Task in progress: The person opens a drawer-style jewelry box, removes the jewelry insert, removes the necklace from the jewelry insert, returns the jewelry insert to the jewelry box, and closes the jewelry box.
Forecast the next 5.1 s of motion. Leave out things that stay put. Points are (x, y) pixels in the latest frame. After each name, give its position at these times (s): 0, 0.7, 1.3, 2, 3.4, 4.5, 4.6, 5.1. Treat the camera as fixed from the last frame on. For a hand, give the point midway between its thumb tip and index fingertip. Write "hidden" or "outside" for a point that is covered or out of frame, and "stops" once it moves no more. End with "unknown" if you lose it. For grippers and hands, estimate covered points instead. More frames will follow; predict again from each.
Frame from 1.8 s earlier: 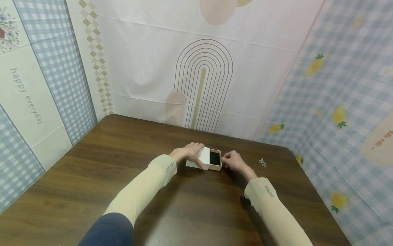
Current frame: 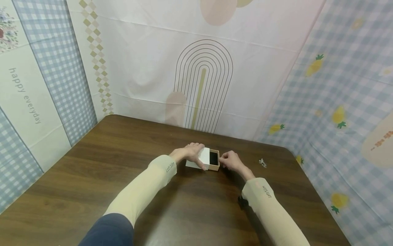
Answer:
right hand: (222, 162) (221, 161) (219, 162) (218, 161) (216, 161) stops

